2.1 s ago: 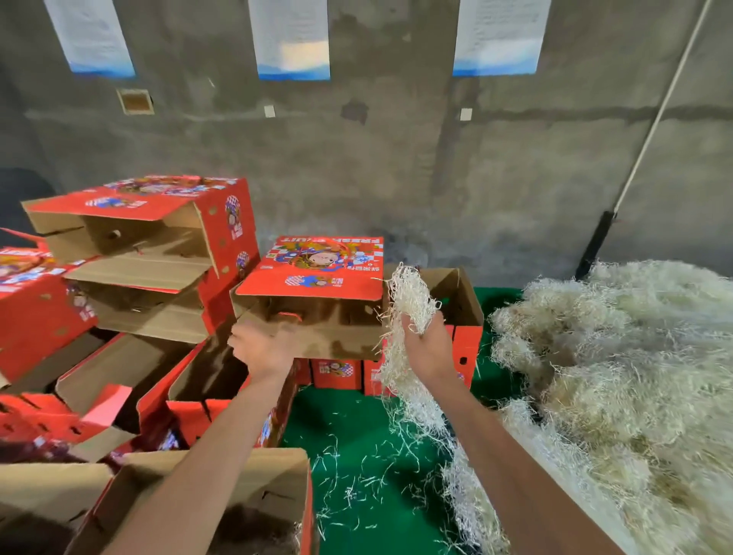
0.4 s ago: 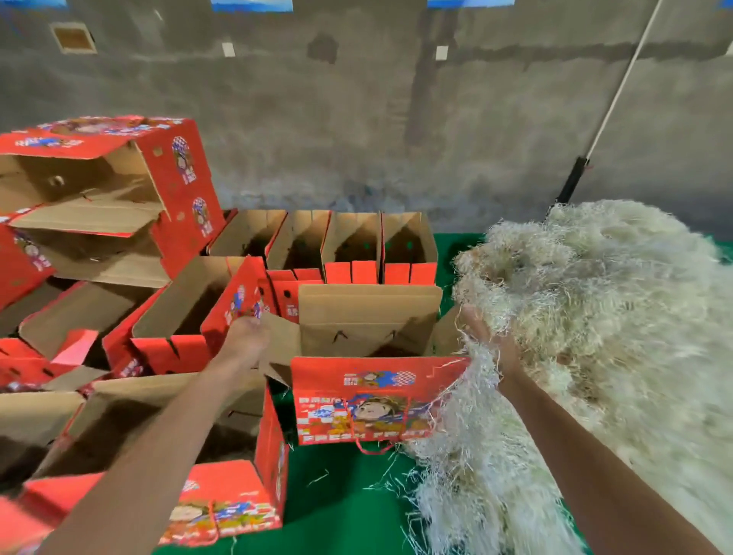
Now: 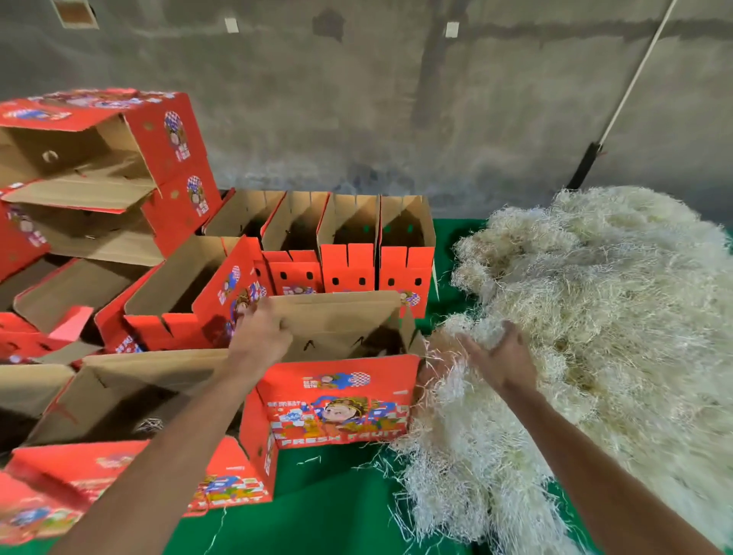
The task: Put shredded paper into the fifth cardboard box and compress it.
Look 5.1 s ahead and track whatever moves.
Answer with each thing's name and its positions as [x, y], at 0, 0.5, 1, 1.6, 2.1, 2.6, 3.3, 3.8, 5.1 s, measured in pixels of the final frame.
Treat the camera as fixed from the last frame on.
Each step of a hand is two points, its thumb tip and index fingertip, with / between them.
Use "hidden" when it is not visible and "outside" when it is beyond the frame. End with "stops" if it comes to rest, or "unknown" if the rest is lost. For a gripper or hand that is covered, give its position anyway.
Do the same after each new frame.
red cardboard fruit box: [338, 372] [338, 375] [331, 374] [274, 378] [295, 396] [302, 402] [287, 429] [303, 398] [303, 398]
red cardboard fruit box: [149, 435] [149, 435] [149, 430] [94, 417] [97, 415] [116, 406] [121, 386] stops
bunch of shredded paper: [470, 360] [470, 360] [470, 360] [470, 360] [470, 360] [470, 360] [470, 360] [470, 360] [495, 299]
left hand: [283, 323]/[275, 314] [274, 331]/[274, 328] [221, 369]/[231, 351] [173, 355]/[189, 343] [176, 352]/[191, 339] [215, 348]/[230, 356] [294, 309]/[302, 310] [400, 301]/[412, 304] [436, 281]/[438, 278]
right hand: [460, 335]/[508, 328] [332, 363]/[345, 344] [290, 388]/[294, 387] [220, 390]/[222, 389] [246, 395]/[256, 396] [255, 412]/[262, 415] [242, 440]/[287, 438] [387, 363]/[384, 379] [500, 265]/[517, 250]

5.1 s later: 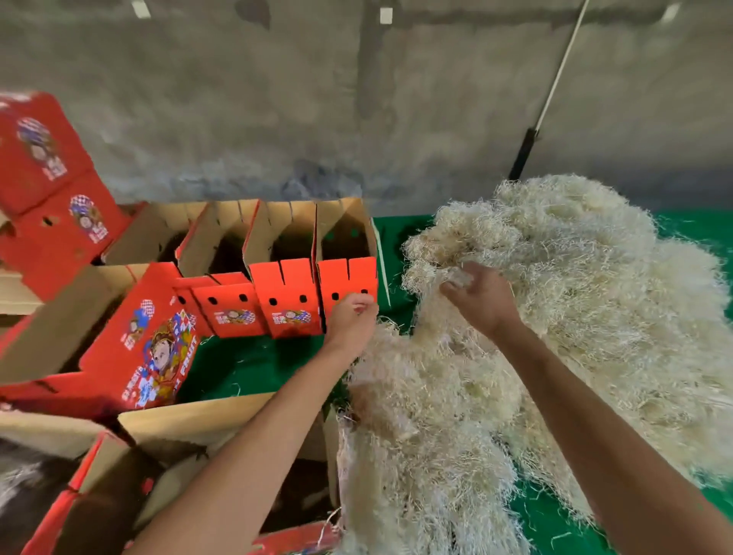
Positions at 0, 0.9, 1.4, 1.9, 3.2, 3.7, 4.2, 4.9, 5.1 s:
bunch of shredded paper: [441, 315] [303, 173] [307, 237] [267, 253] [241, 296] [254, 325] [162, 310] [247, 321] [251, 337]
left hand: [376, 303]/[379, 299] [334, 321]/[275, 269] [287, 290]/[274, 282] [179, 192]/[217, 217] [154, 284]/[166, 290] unknown
right hand: [441, 282]/[459, 261] [295, 64]/[370, 77] [316, 148]/[319, 148] [354, 206]/[360, 219] [371, 264]/[403, 271] [321, 292]/[314, 300] [354, 308]/[362, 317] [362, 315]/[363, 326] [254, 316]/[269, 290]

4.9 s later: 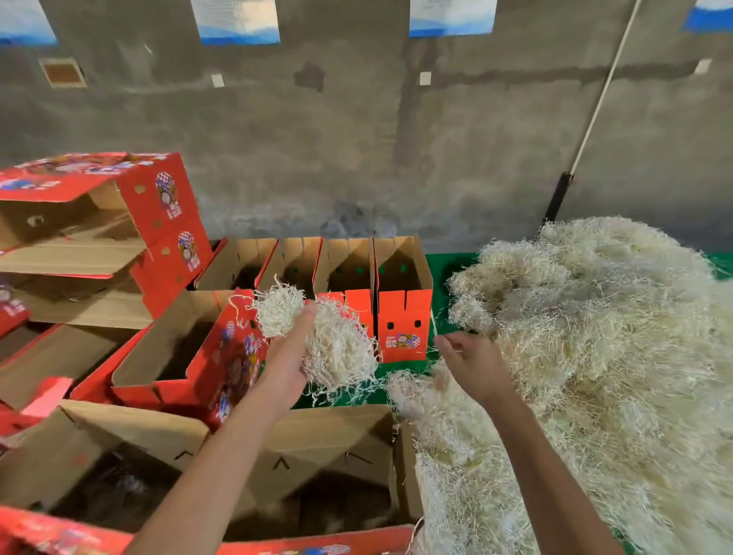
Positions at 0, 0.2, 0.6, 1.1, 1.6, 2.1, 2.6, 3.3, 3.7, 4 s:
bunch of shredded paper: [324, 341] [332, 354] [308, 375] [270, 390] [314, 372] [314, 383] [303, 384] [300, 391] [288, 423] [301, 402]
left hand: [317, 302]/[304, 317] [278, 312]/[308, 314] [294, 398]/[289, 367] [257, 368]/[255, 376] [285, 356]/[296, 361] [295, 365]/[309, 369] [211, 377]/[220, 377] [276, 356]/[287, 347] [223, 346]/[232, 383] [272, 352]/[288, 393]
right hand: [436, 337]/[435, 348] [365, 328]/[364, 311] [329, 349]/[353, 344] [309, 378]/[310, 370] [312, 363]/[328, 350] [325, 367]/[319, 401] [439, 340]/[429, 352] [311, 346]/[305, 348] [345, 346]/[341, 393] [306, 360]/[300, 367]

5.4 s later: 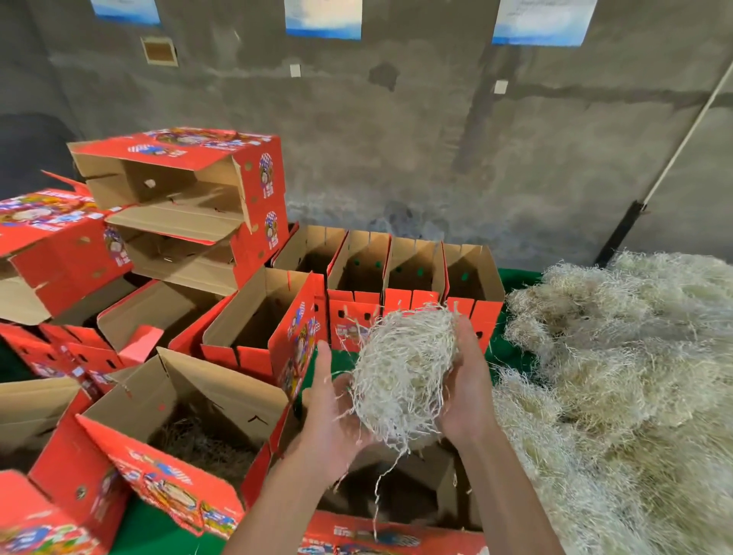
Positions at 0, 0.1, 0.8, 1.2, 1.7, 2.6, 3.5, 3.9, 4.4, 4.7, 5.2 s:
bunch of shredded paper: [401, 375] [391, 377] [392, 389] [396, 388] [395, 382] [389, 391] [388, 386] [388, 392] [387, 416] [376, 458] [382, 499]
left hand: [332, 343]/[368, 364] [338, 342]/[359, 357] [368, 340]/[364, 355] [358, 333]/[356, 340] [353, 332]/[353, 351] [366, 343]/[369, 398] [341, 334]/[345, 375] [304, 332]/[319, 359] [309, 342]/[313, 363] [324, 379]/[329, 390] [351, 486]/[331, 455]
right hand: [456, 317]/[423, 320] [442, 321]/[432, 332] [420, 340]/[414, 395] [456, 333]/[425, 367] [436, 329]/[403, 348] [415, 339]/[410, 392] [440, 335]/[425, 381] [478, 336]/[453, 369] [480, 363]/[456, 386] [456, 381]/[447, 399] [423, 468]/[415, 463]

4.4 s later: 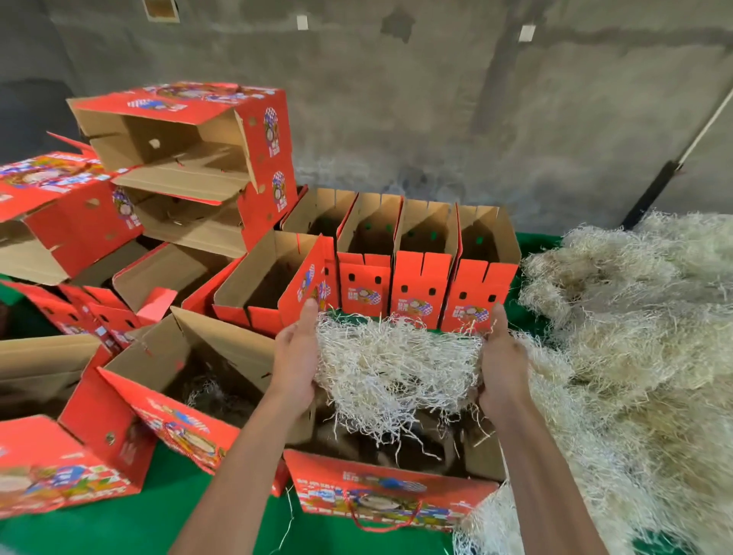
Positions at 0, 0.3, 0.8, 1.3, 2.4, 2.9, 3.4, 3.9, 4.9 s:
bunch of shredded paper: [395, 372] [384, 411] [390, 449] [392, 426] hidden [374, 483] [380, 480] [379, 477] [371, 473]
left hand: [316, 298]/[322, 321] [332, 335]/[338, 348] [360, 436]/[340, 409] [333, 399]/[332, 380] unknown
right hand: [491, 321]/[466, 344] [466, 337]/[456, 357] [431, 421]/[423, 417] [461, 402]/[463, 378] unknown

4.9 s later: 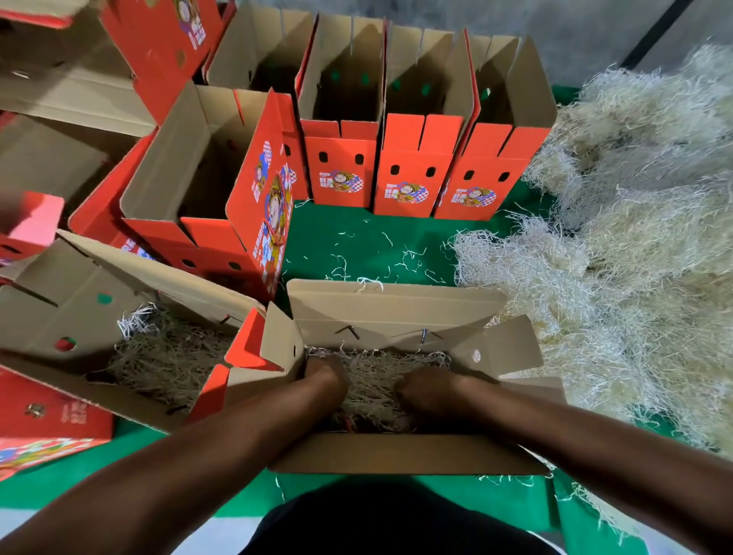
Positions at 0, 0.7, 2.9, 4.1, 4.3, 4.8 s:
bunch of shredded paper: [372, 389] [385, 382] [381, 400] [385, 408] stops
left hand: [330, 384]/[332, 374] [376, 424]/[369, 420] [341, 382]/[341, 373] [342, 394]/[341, 385] [335, 420]/[327, 403] [346, 417]/[340, 418]
right hand: [404, 406]/[407, 398] [413, 420]/[411, 411] [429, 396]/[428, 400] [420, 389]/[413, 384] [435, 402]/[425, 387] [436, 404]/[428, 399]

